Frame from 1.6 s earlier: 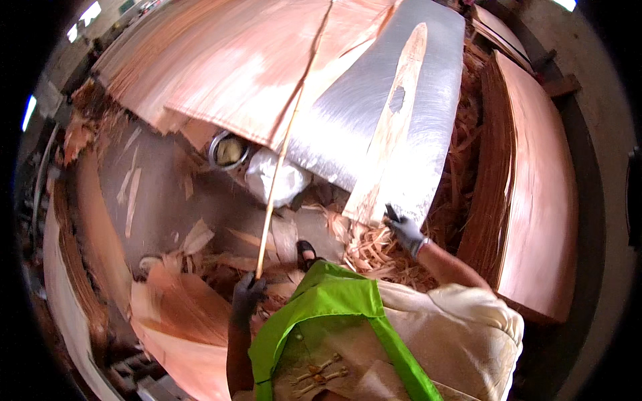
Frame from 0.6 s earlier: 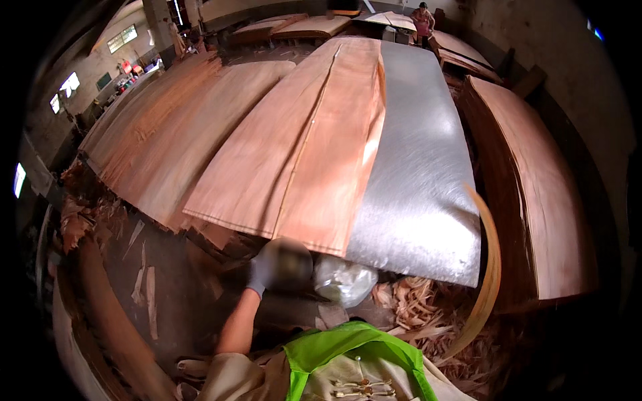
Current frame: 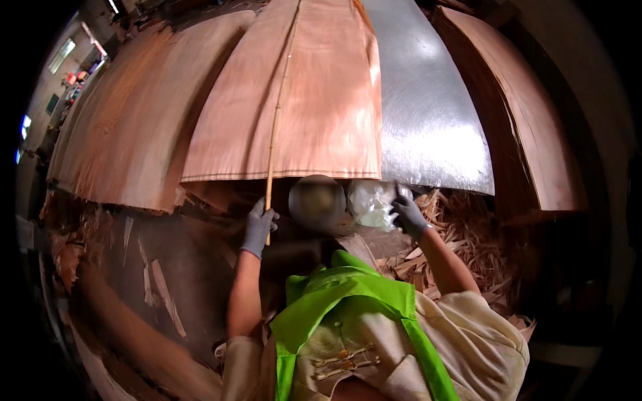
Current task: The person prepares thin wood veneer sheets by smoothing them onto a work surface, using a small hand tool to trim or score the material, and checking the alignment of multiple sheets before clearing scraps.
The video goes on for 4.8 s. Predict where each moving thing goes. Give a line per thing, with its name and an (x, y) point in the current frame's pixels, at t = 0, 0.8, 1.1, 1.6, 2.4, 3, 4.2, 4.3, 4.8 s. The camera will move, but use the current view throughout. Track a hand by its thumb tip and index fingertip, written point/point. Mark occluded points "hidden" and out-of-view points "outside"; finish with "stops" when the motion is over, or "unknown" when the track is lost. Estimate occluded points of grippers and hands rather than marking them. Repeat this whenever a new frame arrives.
long thin bamboo stick: (278, 110) (264, 104) (262, 93) (259, 88) (256, 84) hidden hidden hidden hidden
small dark trimming knife: (397, 191) (368, 152) (362, 146) (375, 152) (336, 103) hidden (338, 46) (357, 25) (445, 50)
large pink veneer sheet with a split: (296, 95) (296, 95) (304, 92) (304, 91) (284, 75) (291, 60) (245, 93) (234, 99) (258, 92)
left hand: (274, 208)/(272, 195) (241, 222)/(243, 212) (236, 220)/(239, 210) (230, 216)/(234, 207) (231, 204)/(232, 200) (289, 198)/(288, 201) (204, 174)/(220, 169) (192, 169)/(205, 161) (193, 177)/(197, 168)
right hand: (399, 204)/(396, 203) (368, 163)/(373, 164) (369, 153)/(376, 154) (376, 161)/(382, 165) (331, 113)/(331, 110) (229, 144)/(233, 144) (327, 64)/(344, 68) (341, 46)/(364, 48) (432, 75)/(438, 78)

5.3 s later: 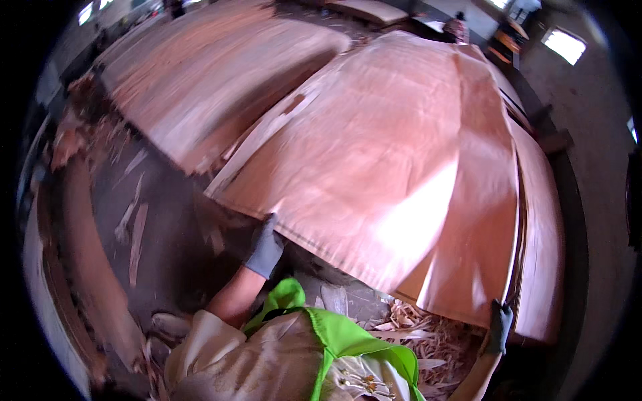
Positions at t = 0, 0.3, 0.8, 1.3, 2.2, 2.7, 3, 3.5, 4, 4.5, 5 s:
long thin bamboo stick: hidden hidden hidden (440, 313) (510, 182) (491, 226) (482, 223) (438, 185) (411, 145) (411, 156) (411, 156)
small dark trimming knife: (515, 255) (506, 282) (493, 264) hidden hidden hidden hidden (423, 259) (366, 368) (318, 387) (270, 397)
large pink veneer sheet with a split: (386, 165) (395, 150) (397, 136) (424, 151) (423, 158) (427, 172) (430, 173) (446, 194) stops
left hand: (284, 220)/(288, 213) (293, 208)/(299, 208) (309, 204)/(310, 201) (345, 235)/(344, 224) (341, 231)/(338, 221) (375, 255)/(377, 251) (398, 266)/(398, 262) (406, 264)/(413, 272) (366, 214)/(365, 216) (369, 229)/(372, 212) (402, 305)/(412, 296)
right hand: (495, 301)/(493, 304) (490, 289)/(488, 290) (484, 266)/(477, 270) (426, 342)/(427, 344) (465, 315)/(466, 316) (456, 326)/(457, 328) (446, 323)/(448, 325) (420, 267)/(418, 265) (365, 368)/(360, 369) (319, 386)/(312, 385) (270, 392)/(267, 387)

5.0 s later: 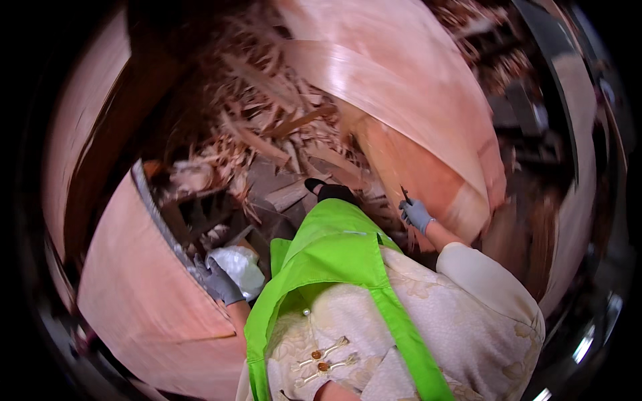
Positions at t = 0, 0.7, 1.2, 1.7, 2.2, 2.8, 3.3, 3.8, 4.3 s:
small dark trimming knife: (405, 195) (408, 304) (434, 297) hidden hidden hidden hidden hidden hidden
pale veneer piece with a jagged forked end: hidden (431, 217) (431, 217) (431, 217) (433, 215) (492, 277) (489, 301) (374, 297) (292, 247)
curled veneer offcut: hidden (454, 234) (454, 234) (454, 234) (451, 233) (494, 291) (491, 309) (479, 280) (471, 268)
left hand: (208, 258)/(196, 255) (306, 206)/(303, 190) (357, 266)/(356, 259) (404, 261)/(401, 258) (414, 232)/(413, 231) (473, 279)/(474, 272) (473, 308)/(474, 299) (311, 325)/(299, 307) (202, 256)/(181, 223)
right hand: (400, 203)/(399, 210) (404, 308)/(403, 308) (432, 303)/(431, 302) (413, 309)/(412, 309) (393, 315)/(395, 311) (402, 309)/(401, 309) (478, 301)/(481, 294) (498, 272)/(497, 271) (504, 203)/(515, 196)

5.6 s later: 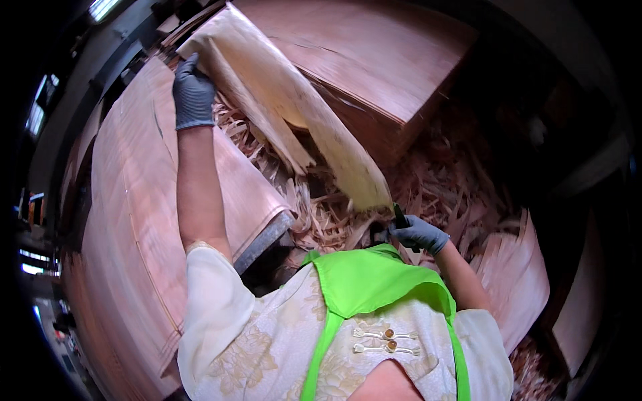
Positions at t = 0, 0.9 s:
small dark trimming knife: (399, 216) (258, 63)
pale veneer piece with a jagged forked end: (291, 105) (199, 63)
left hand: (194, 56)/(197, 46) (227, 77)/(218, 75)
right hand: (394, 233)/(394, 233) (265, 69)/(261, 69)

